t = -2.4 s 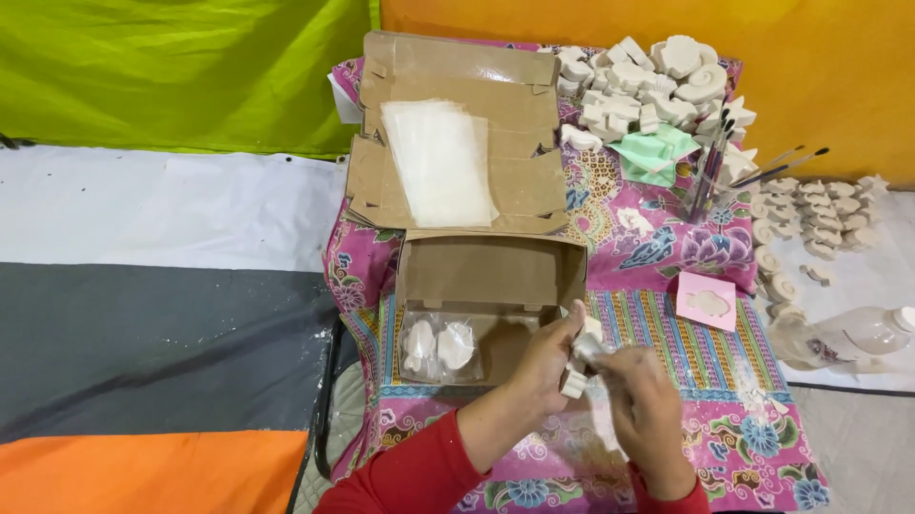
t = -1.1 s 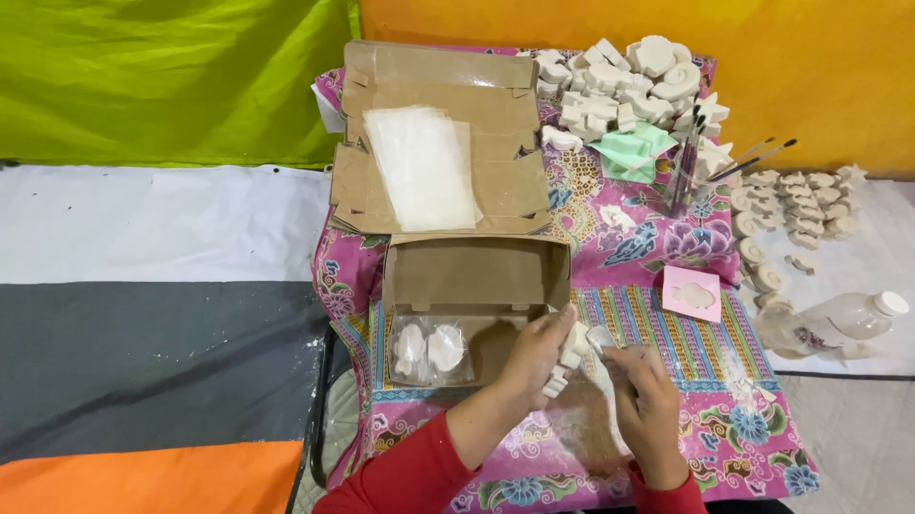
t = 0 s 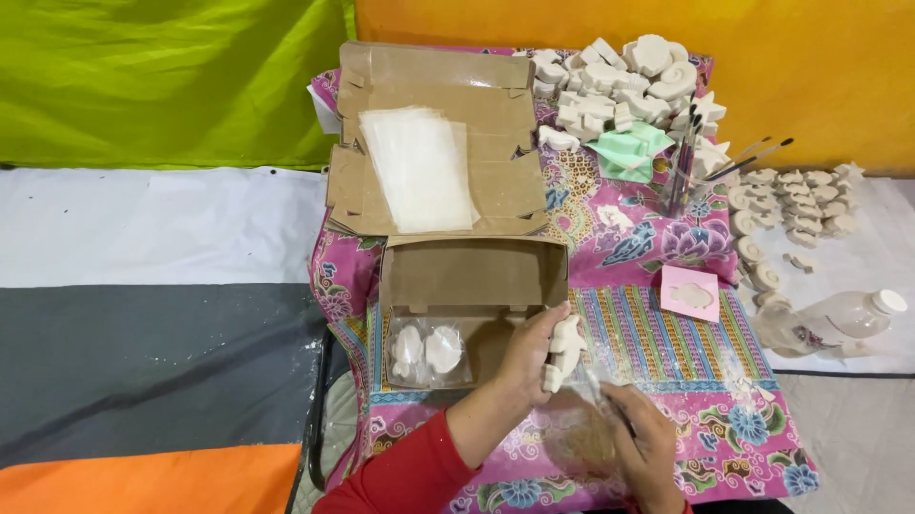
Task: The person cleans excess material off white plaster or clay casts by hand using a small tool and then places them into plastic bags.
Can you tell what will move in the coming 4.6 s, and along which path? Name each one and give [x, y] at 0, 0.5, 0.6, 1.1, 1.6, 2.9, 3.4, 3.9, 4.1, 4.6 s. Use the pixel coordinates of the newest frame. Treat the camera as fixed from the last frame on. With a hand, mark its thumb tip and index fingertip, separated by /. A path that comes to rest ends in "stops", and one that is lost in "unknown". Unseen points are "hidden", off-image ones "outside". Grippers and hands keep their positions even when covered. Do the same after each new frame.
white plaster cast: [563, 353] [584, 367] [585, 363] [592, 341] [608, 362] [596, 342] [599, 344] [635, 333] [636, 343] [637, 369]
left hand: [568, 305]/[579, 318] [589, 323]/[592, 347] [595, 327]/[602, 361] [590, 297]/[599, 317] [626, 356]/[613, 327] [615, 338]/[600, 326] [618, 327]/[609, 330] [638, 338]/[636, 310] [633, 334]/[657, 335] [626, 328]/[658, 354]
right hand: [608, 409]/[599, 390] [594, 356]/[595, 310] [590, 319]/[592, 276] [596, 362]/[610, 318] [622, 354]/[597, 335] [587, 361]/[597, 373] [639, 340]/[613, 334] [676, 334]/[664, 346] [651, 332]/[652, 299] [681, 320]/[682, 295]

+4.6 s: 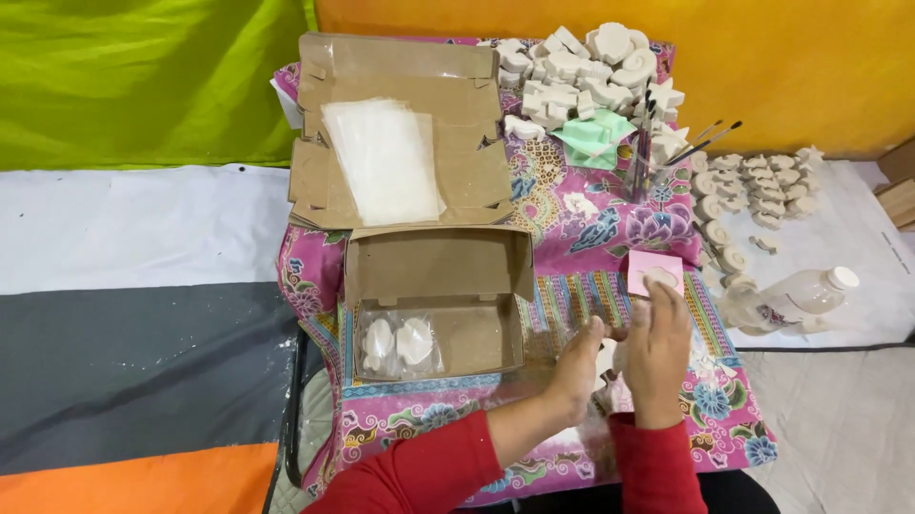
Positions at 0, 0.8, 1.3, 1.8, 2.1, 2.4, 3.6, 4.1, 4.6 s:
white plaster cast: [606, 356] [612, 334] [607, 338] [610, 337] [602, 335] [585, 330] [571, 312] [580, 310] [590, 308]
left hand: [595, 316]/[627, 339] [599, 323]/[612, 316] [594, 307]/[595, 323] [602, 336]/[608, 322] [599, 334]/[606, 316] [592, 310]/[596, 309] [569, 282]/[576, 293] [608, 302]/[616, 318] [578, 289]/[598, 291]
right hand: [645, 305]/[648, 281] [603, 346]/[624, 309] [596, 357]/[631, 319] [622, 337]/[632, 320] [651, 320]/[628, 329] [594, 333]/[601, 321] [567, 353]/[580, 297] [622, 292]/[624, 237] [601, 331]/[604, 330]

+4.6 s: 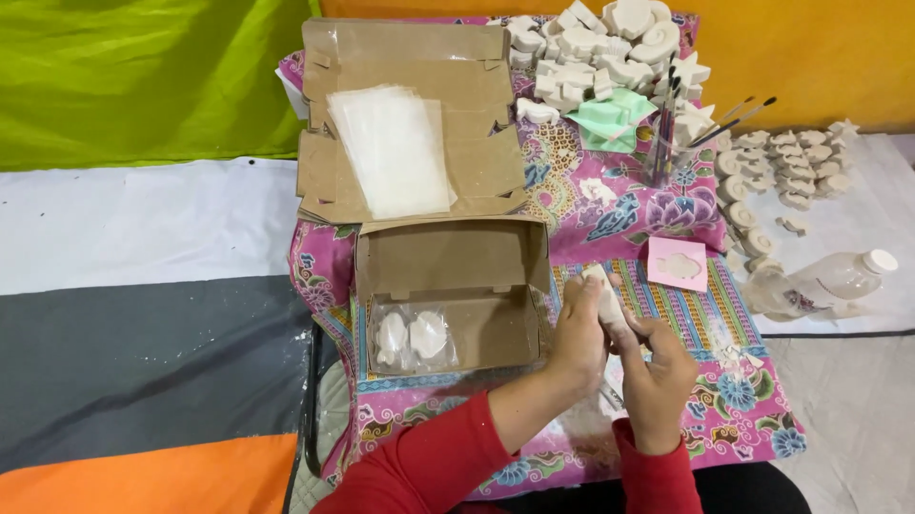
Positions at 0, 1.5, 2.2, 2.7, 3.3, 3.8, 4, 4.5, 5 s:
white plaster cast: [605, 300] [595, 298] [607, 335] [593, 331] [587, 310] [594, 304] [597, 306] [593, 306] [606, 322]
left hand: [593, 281]/[614, 282] [583, 279]/[590, 267] [605, 293]/[622, 305] [601, 277]/[616, 296] [593, 282]/[595, 306] [596, 272]/[600, 285] [602, 279]/[594, 296] [593, 282]/[604, 262] [609, 314]/[613, 297]
right hand: [617, 324]/[620, 323] [596, 322]/[596, 320] [654, 283]/[647, 251] [636, 315]/[626, 267] [568, 362]/[591, 294] [580, 353]/[584, 337] [577, 360]/[583, 340] [584, 357]/[603, 325] [612, 316]/[606, 315]

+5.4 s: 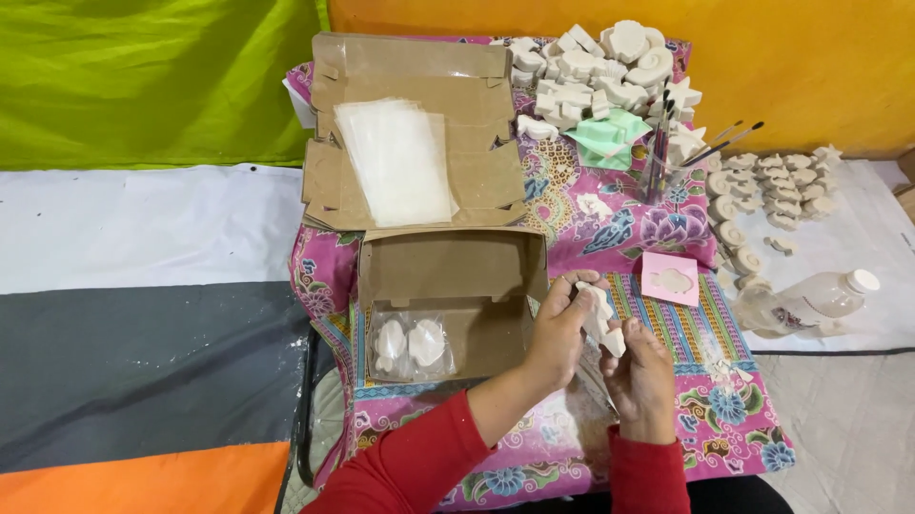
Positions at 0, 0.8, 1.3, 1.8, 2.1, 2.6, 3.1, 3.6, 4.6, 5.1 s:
white plaster cast: [600, 318] [589, 322] [643, 323] [564, 229] [464, 133] [445, 129] [443, 127] hidden hidden hidden
clear plastic bag: hidden hidden hidden hidden [413, 168] [413, 174] [407, 172] [403, 165] [454, 198] [554, 310]
left hand: [590, 292]/[595, 283] [582, 285]/[594, 301] [661, 379]/[633, 304] [435, 151]/[427, 141] [401, 126]/[395, 116] [392, 125]/[398, 110] [389, 112]/[389, 96] [394, 107]/[390, 92] [490, 162]/[471, 154] [560, 271]/[532, 278]
right hand: [630, 317]/[615, 324] [603, 343]/[603, 330] [665, 315]/[644, 332] [556, 190]/[547, 223] [444, 99]/[456, 121] [435, 117]/[438, 117] [429, 121]/[426, 113] [420, 115]/[414, 95] [515, 181]/[518, 147] [618, 258]/[618, 303]

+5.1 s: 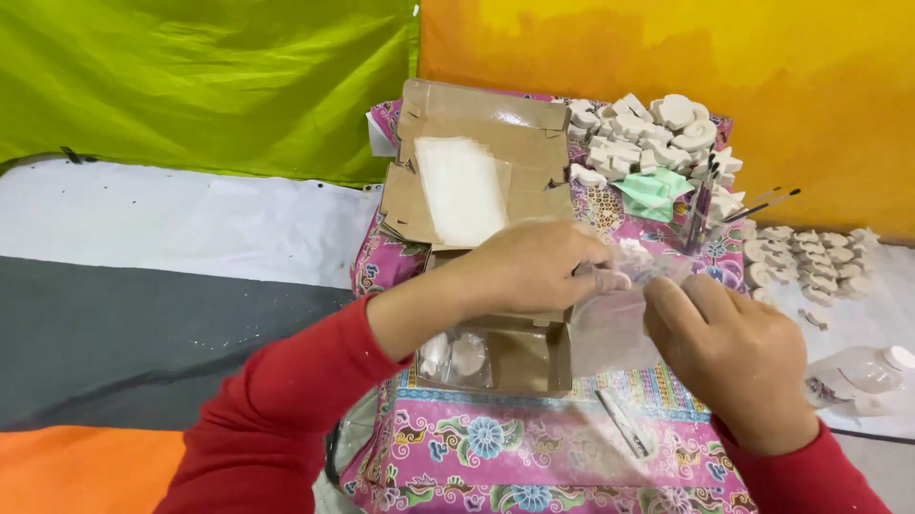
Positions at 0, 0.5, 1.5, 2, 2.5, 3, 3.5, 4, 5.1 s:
white plaster cast: hidden [708, 332] [685, 333] [677, 346] [671, 358] [665, 369] [605, 340] [603, 353] [610, 339]
clear plastic bag: [615, 320] [609, 333] [632, 358] [630, 370] [638, 340] [687, 359] [653, 337] [653, 374] [644, 359]
left hand: [627, 283]/[596, 292] [587, 296]/[596, 312] [630, 345]/[645, 329] [644, 344]/[667, 338] [650, 339]/[677, 320] [685, 322]/[690, 279] [587, 353]/[589, 342] [591, 374]/[593, 346] [598, 352]/[597, 331]
right hand: [675, 281]/[674, 318] [773, 316]/[729, 302] [645, 340]/[642, 328] [654, 347]/[652, 336] [735, 318]/[725, 309] [658, 356]/[671, 348] outside/[841, 386] [665, 388]/[648, 361] [633, 375]/[631, 367]

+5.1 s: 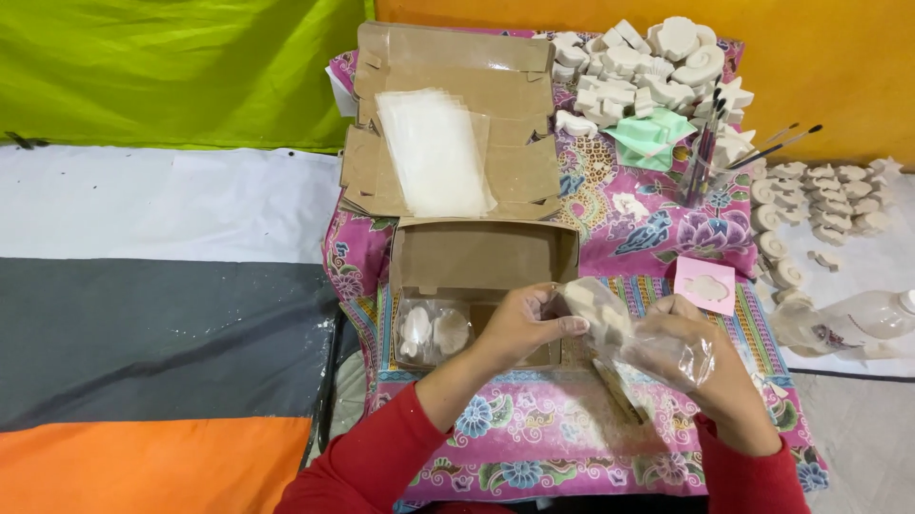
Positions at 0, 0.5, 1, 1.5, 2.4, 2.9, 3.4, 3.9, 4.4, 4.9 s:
white plaster cast: [599, 313] [628, 290] [630, 284] [596, 282] [565, 290] [570, 296] [547, 289] [548, 297] [540, 294] [531, 288]
clear plastic bag: [636, 333] [648, 306] [650, 306] [636, 303] [617, 301] [614, 305] [623, 284] [619, 291] [612, 275] [600, 253]
left hand: [585, 329]/[585, 304] [582, 293]/[587, 297] [599, 325]/[586, 304] [596, 299]/[593, 286] [563, 296]/[566, 274] [574, 293]/[575, 282] [547, 293]/[553, 274] [552, 303]/[553, 280] [540, 302]/[542, 277] [529, 289]/[528, 270]
right hand: [623, 351]/[622, 340] [654, 318]/[650, 327] [656, 308]/[653, 304] [635, 311]/[638, 288] [656, 310]/[654, 346] [704, 342]/[639, 332] [713, 281]/[688, 270] [686, 316]/[673, 274] [734, 313]/[706, 272] [712, 314]/[702, 242]

